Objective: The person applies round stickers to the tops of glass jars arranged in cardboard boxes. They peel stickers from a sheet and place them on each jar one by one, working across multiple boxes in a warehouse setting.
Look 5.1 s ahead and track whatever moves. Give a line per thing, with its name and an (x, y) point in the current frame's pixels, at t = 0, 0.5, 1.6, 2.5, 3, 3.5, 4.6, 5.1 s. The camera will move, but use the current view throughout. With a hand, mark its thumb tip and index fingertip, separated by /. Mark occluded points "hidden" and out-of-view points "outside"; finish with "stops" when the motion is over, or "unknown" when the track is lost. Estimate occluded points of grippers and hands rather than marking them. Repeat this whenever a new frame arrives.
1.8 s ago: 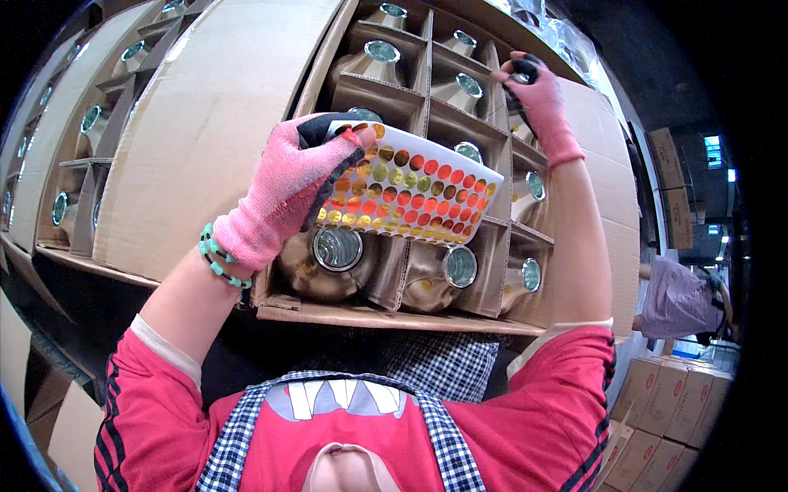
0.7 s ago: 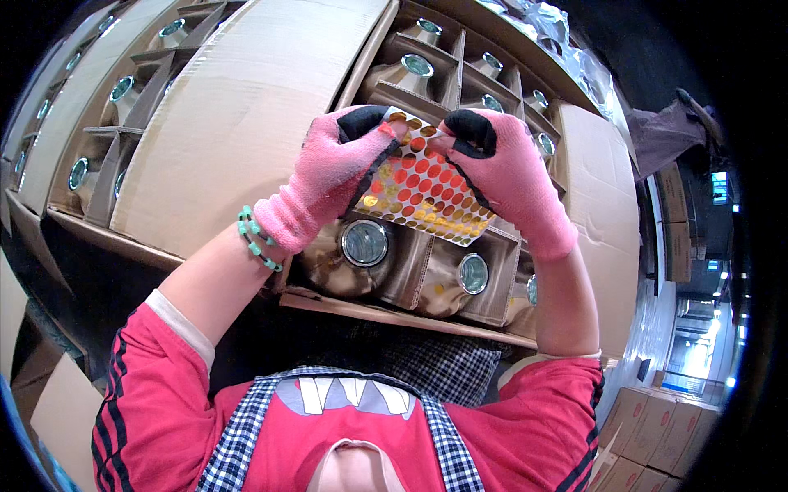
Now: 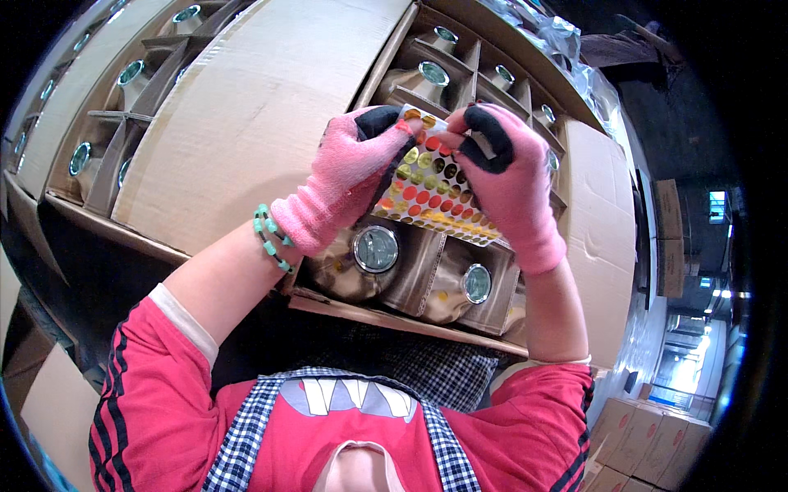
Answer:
sheet of round gold stickers: (433, 182) (449, 245) (449, 198) (430, 196) (362, 161) (370, 174) (421, 134) (421, 130)
left hand: (420, 124)/(426, 129) (453, 180)/(449, 187) (435, 139)/(435, 136) (419, 127)/(425, 126) (330, 76)/(330, 86) (340, 72)/(337, 96) (382, 109)/(388, 72) (390, 107)/(397, 97)
right hand: (451, 142)/(460, 128) (415, 79)/(424, 72) (463, 158)/(473, 154) (453, 151)/(460, 140) (552, 123)/(557, 126) (523, 110)/(526, 102) (493, 140)/(495, 130) (480, 125)/(495, 104)

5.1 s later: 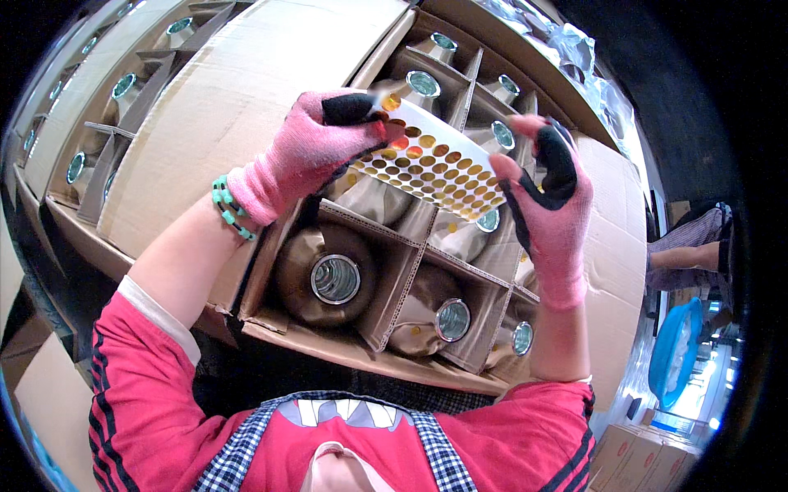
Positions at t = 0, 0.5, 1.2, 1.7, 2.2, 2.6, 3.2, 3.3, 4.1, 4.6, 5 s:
sheet of round gold stickers: (428, 160) (408, 169) (435, 159) (432, 156) (435, 135) (435, 152) (434, 154) (431, 151) (426, 165) (419, 203) (409, 195)
left hand: (393, 133)/(402, 120) (400, 139)/(406, 128) (393, 124)/(400, 116) (396, 125)/(401, 117) (379, 100)/(386, 89) (385, 112)/(393, 107) (371, 108)/(384, 102) (366, 101)/(380, 94) (383, 114)/(388, 116) (410, 151)/(407, 153) (409, 154)/(403, 156)
right hand: (498, 157)/(516, 131) (409, 116)/(421, 107) (505, 53)/(512, 55) (507, 80)/(504, 63) (505, 158)/(507, 127) (510, 168)/(511, 141) (521, 167)/(521, 137) (517, 167)/(519, 138) (554, 95)/(553, 83) (429, 50)/(437, 38) (433, 40)/(443, 18)

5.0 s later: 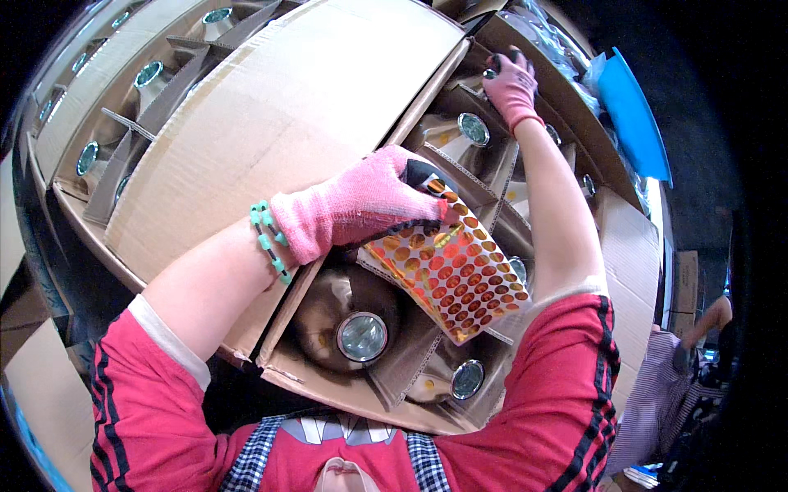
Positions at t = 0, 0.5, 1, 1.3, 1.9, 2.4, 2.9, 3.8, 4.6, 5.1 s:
sheet of round gold stickers: (449, 261) (472, 232) (218, 111) (144, 214) (418, 427) (226, 340) (210, 331) (177, 223) (100, 435) (88, 438)
cardboard box flap: (277, 135) (277, 135) (277, 135) (275, 115) (440, 187) (461, 199) stops
left hand: (459, 220)/(449, 215) (457, 180)/(453, 182) (171, 37)/(195, 47) (99, 138)/(108, 144) (446, 370)/(439, 361) (164, 307)/(186, 283) (172, 325)/(184, 303) (100, 224)/(117, 216) (83, 432)/(80, 431) (74, 437)/(69, 436)
right hand: (482, 75)/(495, 54) (565, 342)/(600, 320) (457, 419)/(486, 404) (441, 407)/(470, 391) outside/(545, 429) (337, 400)/(373, 331) (314, 405)/(370, 333) (306, 383)/(311, 329) (327, 386)/(343, 343) (325, 400)/(358, 348)

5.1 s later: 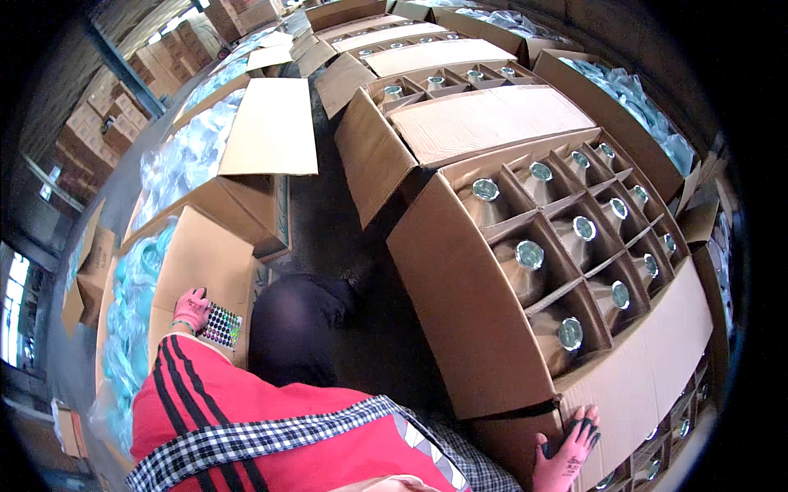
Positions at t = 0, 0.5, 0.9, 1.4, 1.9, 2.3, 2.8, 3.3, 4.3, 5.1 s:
sheet of round gold stickers: (222, 326) (331, 160) (284, 215) (271, 240) (272, 226) (349, 149) (517, 235) (503, 218) (499, 225) (496, 229)
left hand: (208, 312)/(204, 306) (302, 143)/(297, 144) (284, 199)/(281, 203) (270, 229)/(266, 230) (273, 216)/(270, 216) (351, 128)/(351, 129) (516, 188)/(524, 199) (503, 175)/(510, 182) (494, 191)/(500, 195) (495, 198)/(498, 203)
right hand: (548, 434)/(589, 408) (514, 344)/(545, 327) (527, 349)/(550, 355) (530, 367)/(549, 368) (523, 357)/(545, 368) (515, 344)/(551, 345) (553, 279)/(586, 279) (517, 260)/(549, 262) (531, 262)/(546, 250) (536, 272)/(547, 251)

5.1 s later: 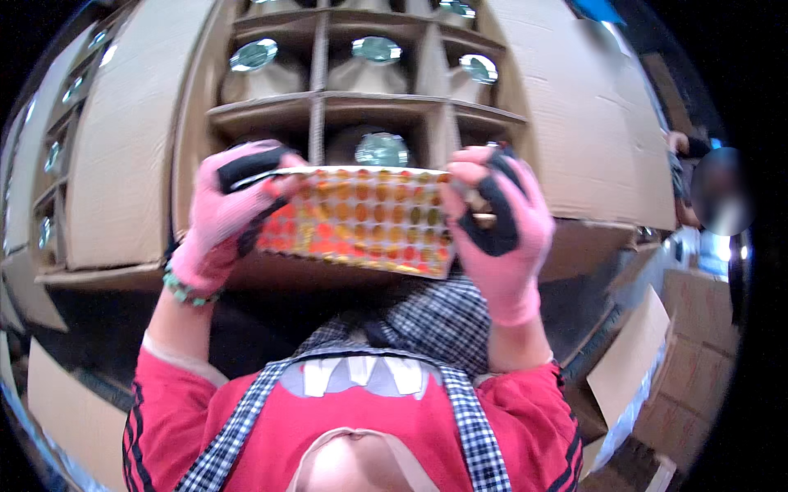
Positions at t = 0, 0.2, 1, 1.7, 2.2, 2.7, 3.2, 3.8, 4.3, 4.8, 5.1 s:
sheet of round gold stickers: (359, 219) (372, 217) (306, 106) (324, 122) (369, 206) (376, 222) (349, 158) (257, 82) (308, 174) (326, 201) (312, 200)
left hand: (296, 186)/(296, 177) (275, 189)/(275, 184) (207, 123)/(222, 115) (221, 128)/(231, 118) (306, 182)/(310, 166) (323, 194)/(323, 180) (243, 137)/(249, 122) (169, 105)/(186, 105) (258, 159)/(264, 136) (282, 188)/(288, 164) (271, 172)/(283, 152)
right hand: (458, 198)/(457, 170) (434, 206)/(442, 180) (516, 161)/(525, 159) (488, 175)/(488, 152) (431, 200)/(454, 161) (450, 209)/(457, 189) (476, 187)/(486, 177) (380, 176)/(365, 153) (393, 143)/(422, 100) (408, 180)/(414, 164) (405, 174)/(406, 157)

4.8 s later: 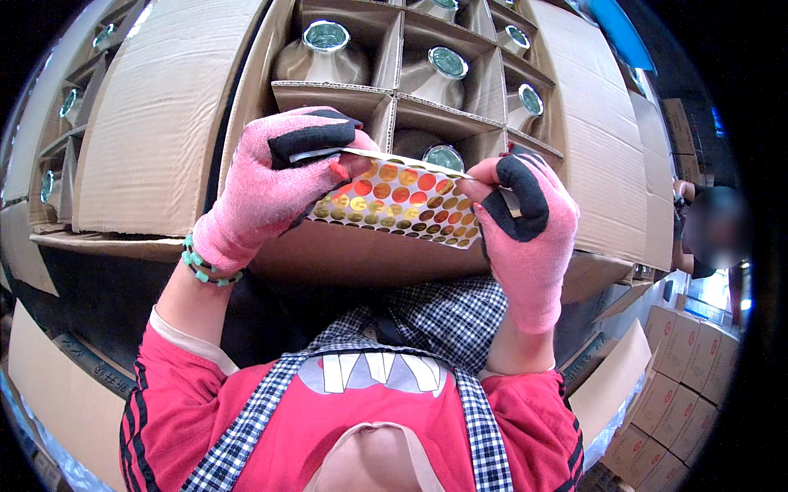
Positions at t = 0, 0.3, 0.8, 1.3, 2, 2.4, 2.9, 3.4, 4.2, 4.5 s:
sheet of round gold stickers: (396, 197) (387, 193) (242, 52) (261, 41) (368, 158) (369, 151) (391, 140) (380, 119) (375, 149) (372, 148)
left hand: (356, 174)/(364, 151) (352, 156)/(362, 138) (171, 57)/(185, 54) (175, 45)/(192, 41) (325, 124)/(335, 101) (327, 115)/(339, 95) (319, 108)/(325, 91) (304, 87)/(308, 81) (336, 117)/(346, 103) (331, 110)/(339, 97)
right hand: (472, 193)/(484, 180) (475, 188)/(485, 173) (370, 191)/(369, 178) (294, 168)/(280, 144) (457, 125)/(463, 113) (459, 128)/(457, 105) (520, 105)/(527, 97) (513, 109)/(507, 90) (435, 114)/(452, 107) (423, 118)/(429, 92)

